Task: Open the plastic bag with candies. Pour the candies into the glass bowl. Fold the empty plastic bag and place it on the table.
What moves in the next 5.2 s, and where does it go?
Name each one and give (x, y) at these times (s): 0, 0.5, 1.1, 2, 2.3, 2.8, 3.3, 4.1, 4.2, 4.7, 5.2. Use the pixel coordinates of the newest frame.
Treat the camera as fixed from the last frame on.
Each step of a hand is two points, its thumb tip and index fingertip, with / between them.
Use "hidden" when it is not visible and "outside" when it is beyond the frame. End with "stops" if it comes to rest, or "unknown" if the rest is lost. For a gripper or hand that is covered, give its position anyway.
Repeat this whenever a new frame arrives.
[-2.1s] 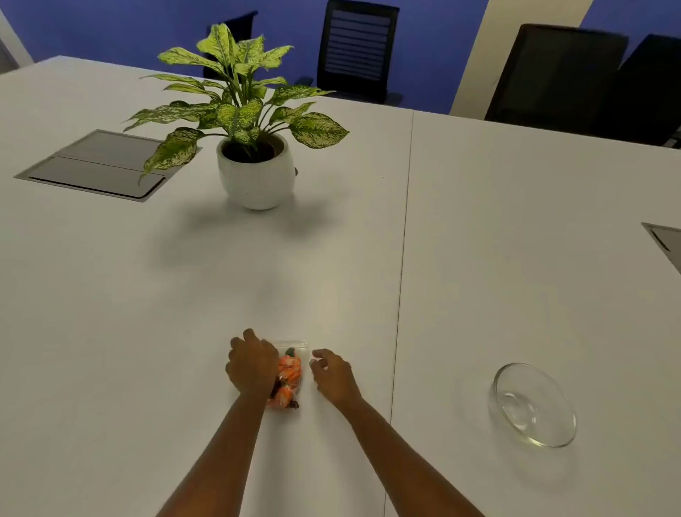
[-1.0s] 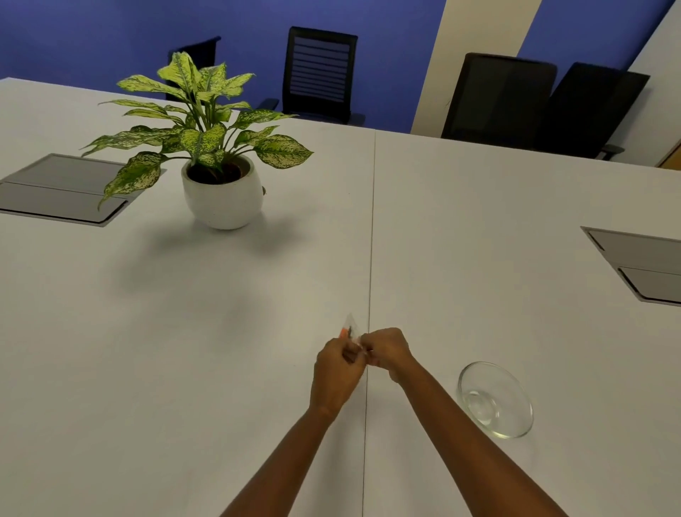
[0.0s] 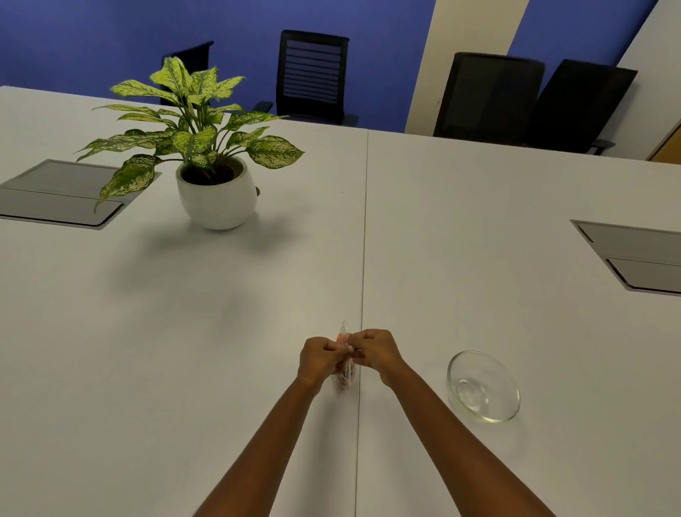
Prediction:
clear plastic zip bag: (345, 359) (346, 363) (354, 348) (366, 337) (379, 330) (429, 334) (508, 355) (509, 353) (505, 344) (429, 330) (392, 309)
orange and black wrapped candies: (345, 366) (345, 372) (354, 357) (365, 335) (377, 330) (431, 338) (518, 358) (487, 391) stops
left hand: (350, 345)/(348, 359) (345, 335)/(346, 339) (350, 322)/(349, 329) (339, 316)/(341, 322) (366, 301)/(364, 305) (422, 303)/(421, 307) (464, 330)/(468, 352) (453, 361)/(463, 371) (457, 381)/(461, 372) (400, 324)/(404, 325) (387, 321)/(377, 318)
right hand: (350, 341)/(346, 345) (355, 334)/(353, 337) (359, 327)/(363, 333) (399, 321)/(395, 320) (411, 328)/(400, 330) (437, 328)/(411, 326) (533, 341)/(534, 341) (537, 325)/(521, 318) (552, 320)/(533, 309) (482, 329)/(475, 325) (406, 304)/(404, 307)

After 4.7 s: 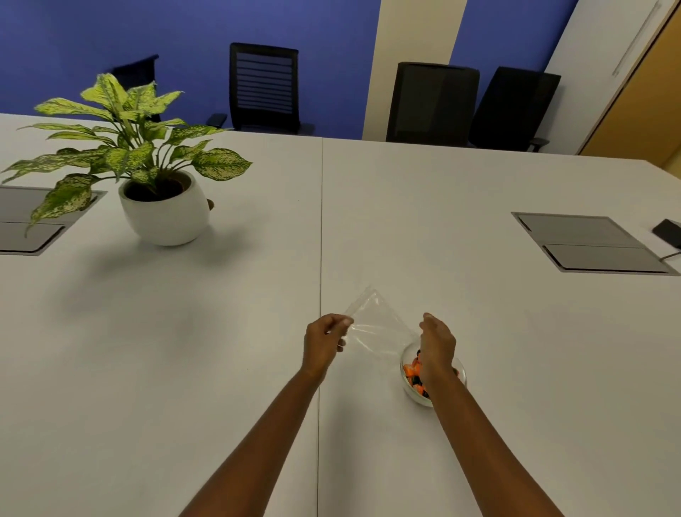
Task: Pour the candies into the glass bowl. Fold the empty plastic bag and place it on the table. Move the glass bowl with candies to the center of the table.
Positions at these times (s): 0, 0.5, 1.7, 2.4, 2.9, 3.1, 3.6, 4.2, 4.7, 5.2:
clear plastic zip bag: (376, 324) (341, 308) (255, 362) (256, 366) (248, 373) (248, 373) (248, 373) (248, 373) (248, 373) hidden
orange and black wrapped candies: (417, 375) (417, 375) (417, 375) (417, 375) (417, 375) (417, 375) (434, 375) (407, 345) (344, 262) (328, 217)
clear glass bowl: (428, 375) (428, 375) (428, 375) (428, 375) (428, 375) (428, 375) (434, 371) (407, 343) (344, 262) (329, 218)
left hand: (348, 321)/(352, 322) (335, 320)/(328, 318) (239, 365)/(213, 352) (260, 368)/(233, 352) (319, 330)/(313, 320) (363, 329)/(361, 322) (402, 353)/(414, 356) (377, 332)/(383, 325) (313, 253)/(324, 250) (302, 214)/(313, 214)
right hand: (424, 318)/(419, 316) (353, 301)/(350, 304) (273, 375)/(290, 349) (268, 387)/(263, 363) (375, 328)/(375, 318) (430, 330)/(426, 324) (462, 365)/(446, 364) (435, 336)/(420, 332) (371, 257)/(358, 256) (353, 218)/(343, 219)

